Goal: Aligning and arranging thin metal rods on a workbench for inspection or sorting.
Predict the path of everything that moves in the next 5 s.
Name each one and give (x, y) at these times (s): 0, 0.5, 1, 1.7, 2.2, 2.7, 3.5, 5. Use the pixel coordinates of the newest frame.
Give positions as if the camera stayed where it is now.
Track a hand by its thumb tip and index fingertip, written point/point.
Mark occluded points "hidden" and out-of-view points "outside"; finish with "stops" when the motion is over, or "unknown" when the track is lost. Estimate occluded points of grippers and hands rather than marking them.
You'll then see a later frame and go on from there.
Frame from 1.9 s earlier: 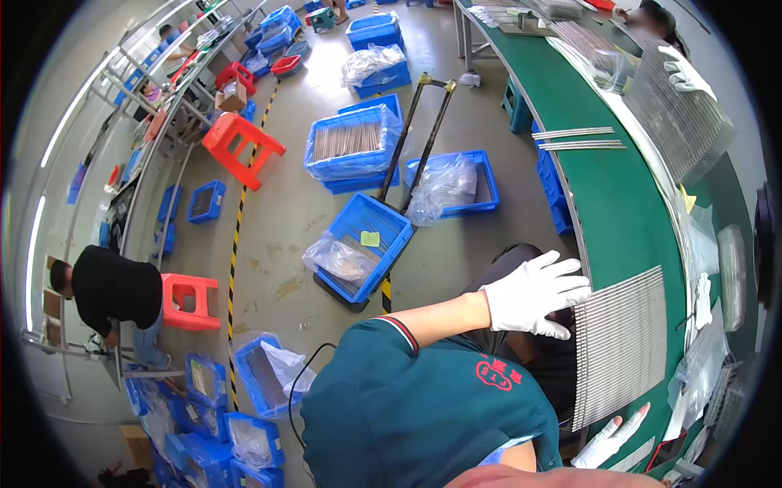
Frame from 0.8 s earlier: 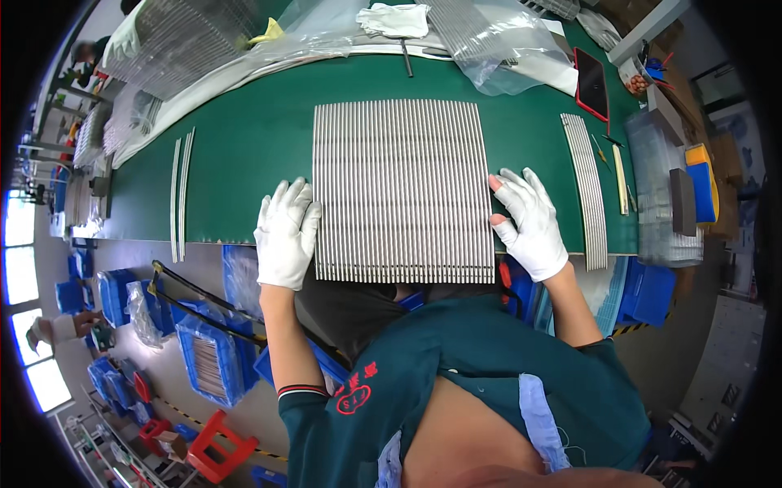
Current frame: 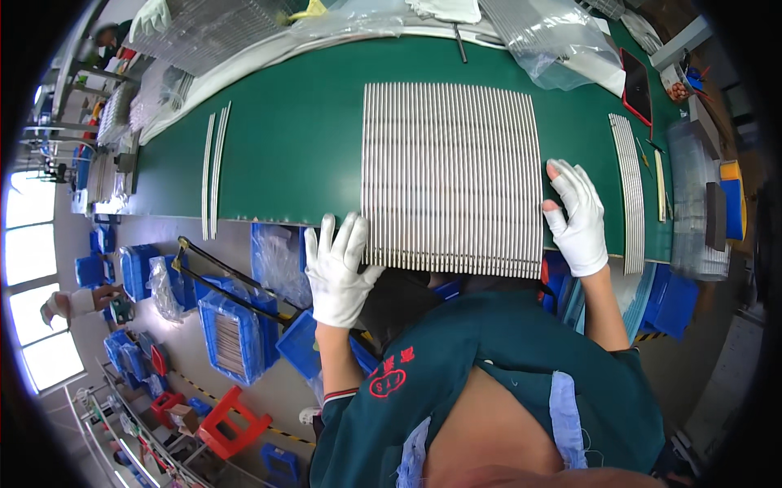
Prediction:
large row of thin metal rods: (452, 177) (452, 180) (459, 180) (460, 179) (457, 182) (422, 177) hidden (415, 174)
left hand: (377, 267)/(361, 217) (386, 260)/(368, 207) (405, 269)/(376, 205) stops
right hand: (542, 201)/(550, 165) (543, 194)/(550, 161) (530, 207)/(537, 165) (521, 214)/(524, 167) (463, 206)/(447, 146) (466, 206)/(453, 141) (473, 207)/(464, 143) (491, 208)/(482, 146)

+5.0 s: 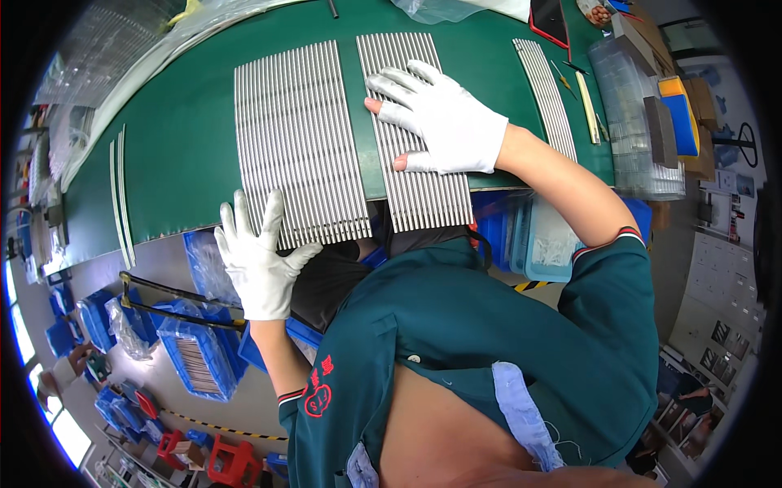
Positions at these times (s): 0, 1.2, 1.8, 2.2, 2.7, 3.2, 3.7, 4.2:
large row of thin metal rods: (299, 145) (306, 147) (313, 144) (316, 143) stops
narrow batch of thin metal rods: (413, 132) (430, 125) (437, 121) stops
left hand: (320, 245)/(273, 189) (327, 241)/(285, 184) (297, 272)/(234, 239) (301, 267)/(241, 231) (305, 265)/(245, 229) (313, 263)/(255, 223) stops
right hand: (393, 161)/(370, 99) (403, 157)/(363, 101) (285, 191)/(244, 156) unknown

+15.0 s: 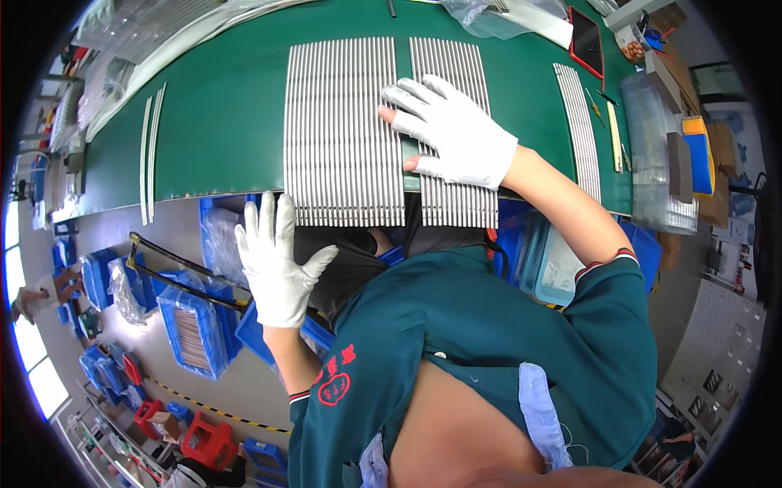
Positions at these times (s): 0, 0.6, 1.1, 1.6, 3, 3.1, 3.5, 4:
large row of thin metal rods: (343, 132) (381, 131) (382, 128) (384, 127) (383, 129) (392, 129) stops
left hand: (332, 248)/(283, 194) (346, 227)/(307, 162) (334, 188)/(294, 135) (329, 149)/(291, 113) (350, 260)/(324, 202) (344, 258)/(316, 201) (346, 263)/(314, 204) (337, 263)/(296, 207)
right hand: (403, 164)/(380, 108) (481, 191)/(481, 133) (474, 176)/(476, 121) (471, 165)/(472, 122) (487, 155)/(495, 114) (490, 155)/(496, 115) unknown

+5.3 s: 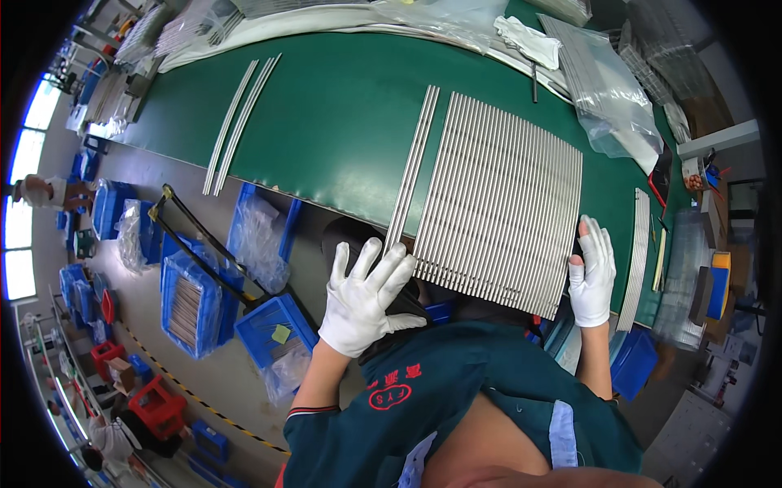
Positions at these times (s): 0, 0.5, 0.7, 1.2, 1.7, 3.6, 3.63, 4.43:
large row of thin metal rods: (505, 203) (505, 203) (505, 203) (505, 203) (501, 205) (518, 212) stops
small bunch of thin metal rods: (414, 167) (396, 163) (408, 166) (388, 163) (380, 166) stops
left hand: (415, 325)/(411, 256) (393, 306)/(378, 244) (407, 316)/(400, 251) (385, 301)/(368, 239) (429, 328)/(436, 267) (415, 315)/(414, 255) (412, 314)/(410, 254) (417, 319)/(423, 258)

